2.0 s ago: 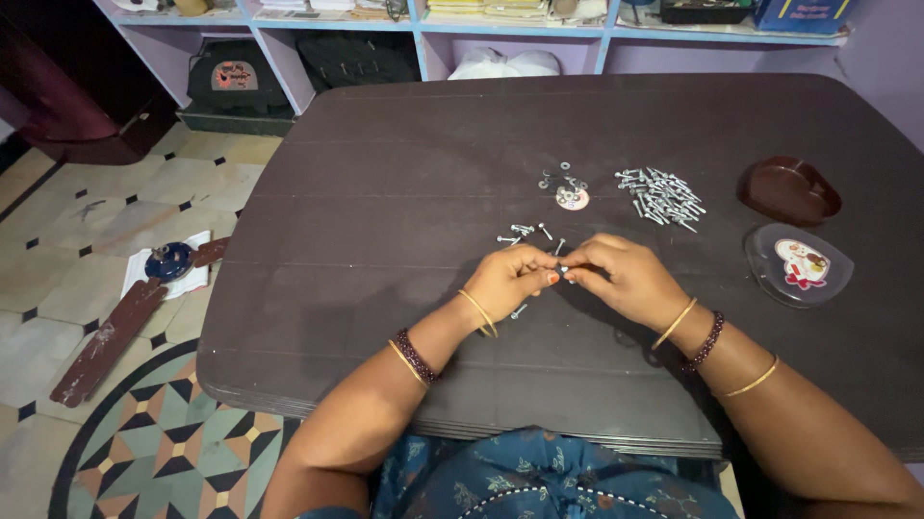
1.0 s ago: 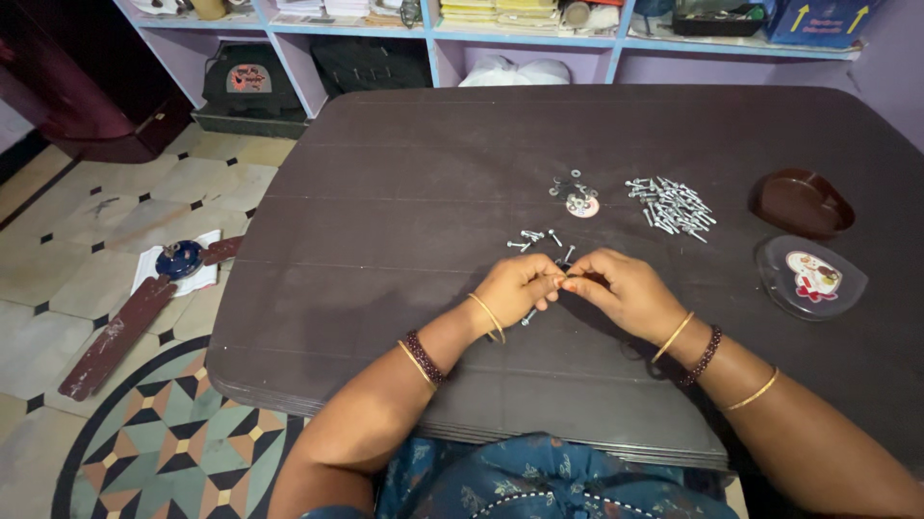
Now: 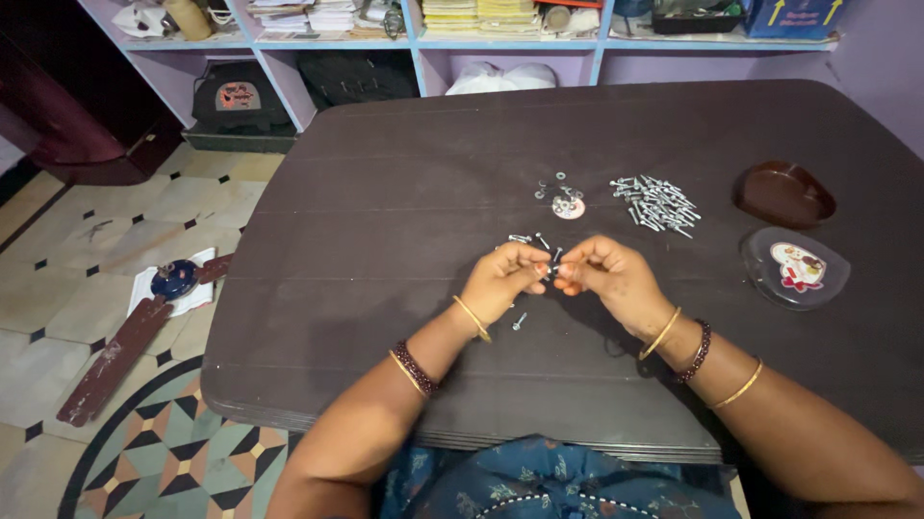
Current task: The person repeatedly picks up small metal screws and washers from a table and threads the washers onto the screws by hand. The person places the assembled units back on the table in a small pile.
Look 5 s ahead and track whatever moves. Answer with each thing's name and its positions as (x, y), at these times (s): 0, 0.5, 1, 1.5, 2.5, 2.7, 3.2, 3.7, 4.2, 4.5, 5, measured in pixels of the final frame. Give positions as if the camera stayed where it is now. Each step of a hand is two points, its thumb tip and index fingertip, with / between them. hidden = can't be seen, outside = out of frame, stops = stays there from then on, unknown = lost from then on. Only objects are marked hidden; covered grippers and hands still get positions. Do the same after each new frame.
right hand: (570, 269)/(568, 267) (568, 278)/(570, 266) (563, 289)/(570, 281) (566, 293)/(562, 277) (566, 280)/(567, 288) (574, 269)/(568, 276) (570, 283)/(570, 273) (565, 283)/(571, 273) (567, 278)/(572, 273) (564, 287)/(563, 273) (565, 279)/(565, 280)

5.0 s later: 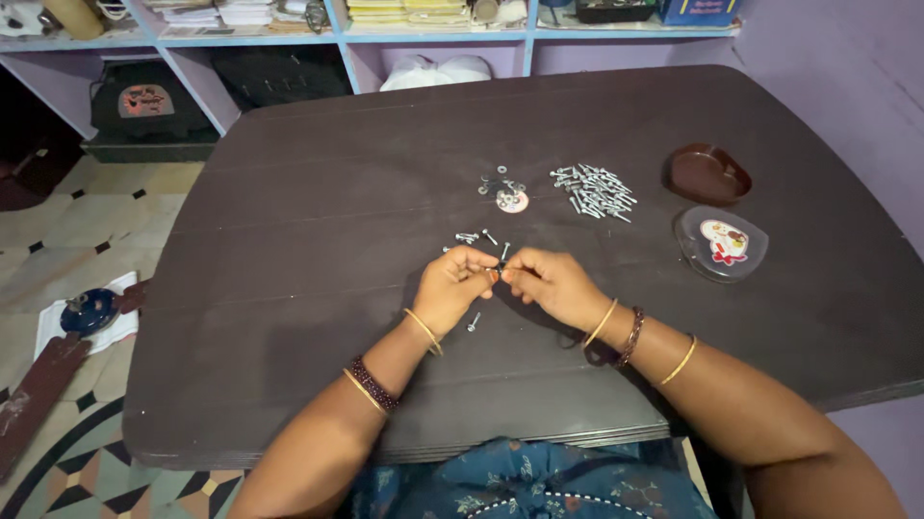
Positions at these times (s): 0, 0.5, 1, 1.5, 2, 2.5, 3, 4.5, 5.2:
right hand: (508, 276)/(508, 276) (504, 276)/(506, 277) (499, 285)/(502, 276) (499, 284)/(502, 272) (497, 275)/(498, 280) (498, 280)/(502, 277) (501, 289)/(503, 278) (520, 264)/(512, 255) (509, 268)/(503, 259)

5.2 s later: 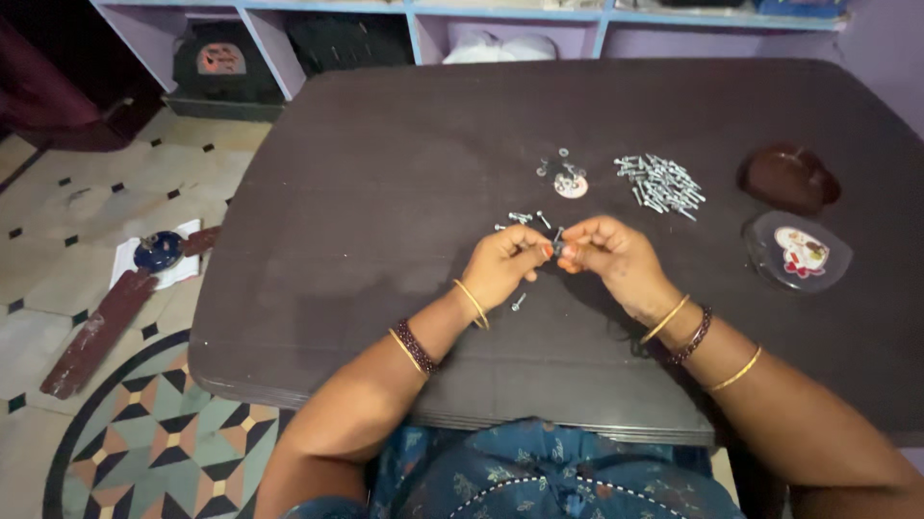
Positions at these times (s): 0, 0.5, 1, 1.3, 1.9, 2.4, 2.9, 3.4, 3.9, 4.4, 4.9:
silver screw: (552, 249) (539, 245) (555, 244) (555, 243) (556, 241) (554, 254) (602, 210) (710, 149) hidden hidden hidden
small dark metal washer: (559, 248) (576, 239) (669, 189) (632, 186) (561, 182) hidden hidden hidden hidden hidden hidden
left hand: (547, 249)/(548, 250) (535, 252)/(549, 231) (538, 248)/(548, 239) (542, 248)/(546, 244) (519, 235)/(516, 198) (551, 266)/(552, 207) (549, 259)/(556, 233) (538, 266)/(545, 253) (521, 251)/(543, 239) (528, 258)/(526, 246) (524, 264)/(517, 259)
right hand: (570, 250)/(566, 240) (588, 235)/(577, 223) (672, 188)/(663, 179) (609, 172)/(604, 165) (571, 183)/(567, 174) (566, 270)/(554, 253) (607, 217)/(597, 217) (708, 156)/(714, 153) (675, 191)/(677, 187) (627, 218)/(624, 210) (566, 269)/(558, 251)

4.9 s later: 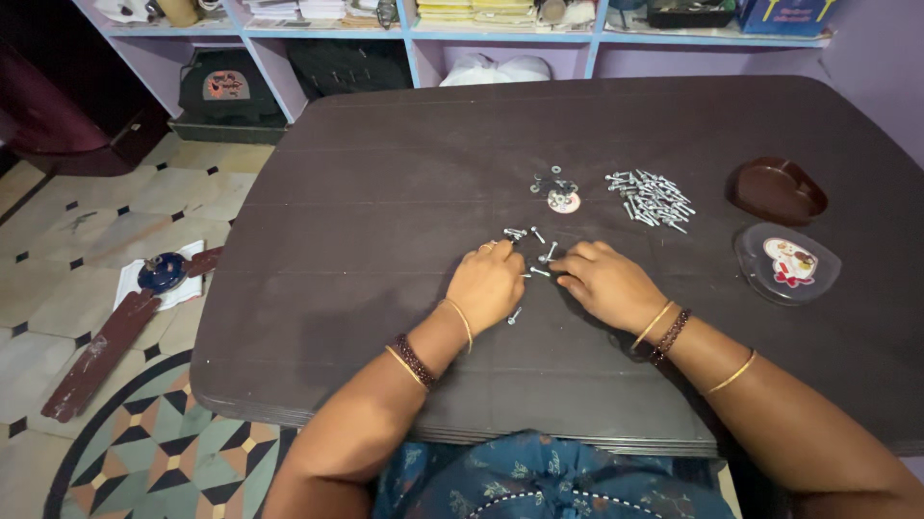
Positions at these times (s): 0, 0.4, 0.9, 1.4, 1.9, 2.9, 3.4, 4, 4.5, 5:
silver screw: (569, 282) (568, 285) (559, 279) (550, 272) (546, 271) (680, 170) hidden hidden hidden hidden
left hand: (519, 280)/(512, 275) (522, 275)/(512, 267) (536, 275)/(529, 265) (542, 280)/(551, 253) (551, 277)/(544, 269) (554, 305)/(565, 276) (537, 296)/(553, 287) (517, 251)/(523, 228) (516, 279)/(526, 270) (534, 273)/(536, 258)
right hand: (559, 284)/(552, 267) (574, 287)/(572, 280) (556, 290)/(553, 270) (562, 283)/(559, 271) (560, 271)/(563, 270) (689, 183)/(694, 180) (684, 209)/(685, 209) (592, 249)/(588, 236) (560, 286)/(547, 274) (559, 284)/(556, 271)

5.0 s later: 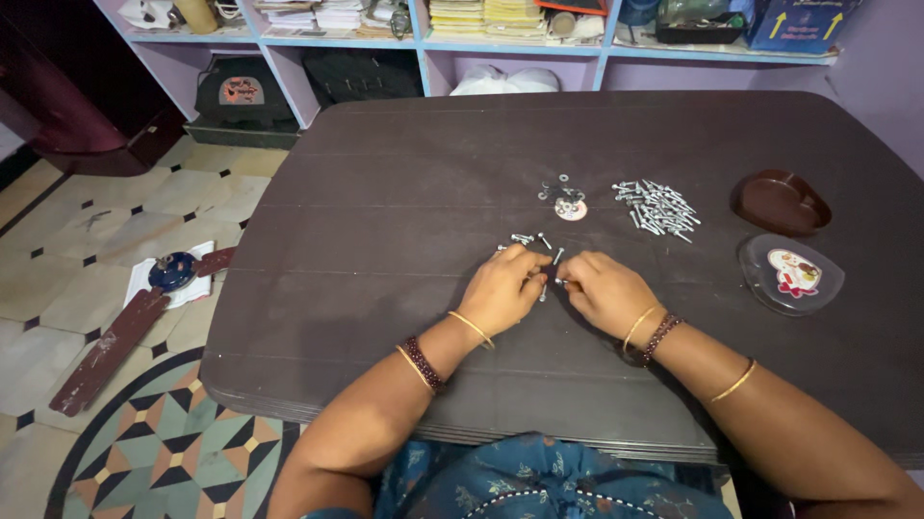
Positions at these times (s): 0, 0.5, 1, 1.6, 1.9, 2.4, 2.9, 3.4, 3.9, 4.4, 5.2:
right hand: (568, 289)/(565, 276) (564, 292)/(565, 279) (563, 285)/(570, 277) (566, 284)/(571, 272) (565, 273)/(563, 289) (568, 282)/(563, 296) (567, 281)/(571, 281) (568, 281)/(569, 282) (562, 292)/(566, 287) stops

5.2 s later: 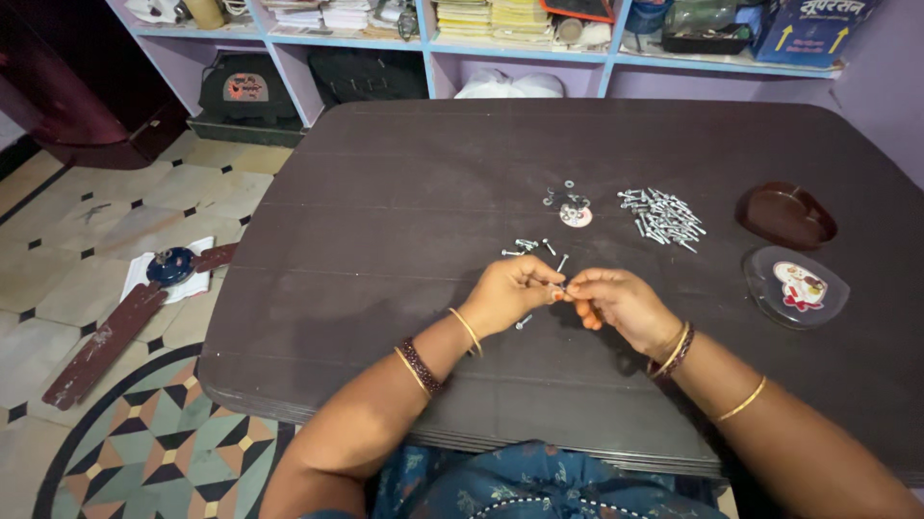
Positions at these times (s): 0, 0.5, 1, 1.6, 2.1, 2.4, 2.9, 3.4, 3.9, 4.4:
silver screw: (562, 287) (560, 291) (556, 282) (559, 282) (559, 280) (559, 282) (558, 283) (561, 289) (558, 289) (589, 253)
left hand: (554, 290)/(559, 281) (554, 290)/(562, 280) (553, 290)/(558, 279) (557, 287)/(564, 276) (551, 280)/(559, 271) (558, 286)/(564, 277) (553, 281)/(559, 275) (547, 288)/(547, 272) (555, 287)/(555, 263) (562, 294)/(570, 264)
right hand: (573, 285)/(566, 294) (570, 285)/(562, 296) (573, 282)/(568, 292) (569, 289)/(569, 291) (569, 289)/(575, 282) (572, 282)/(568, 291) (561, 296)/(566, 283) (562, 301)/(565, 285) (564, 297)/(563, 283) (599, 259)/(604, 251)

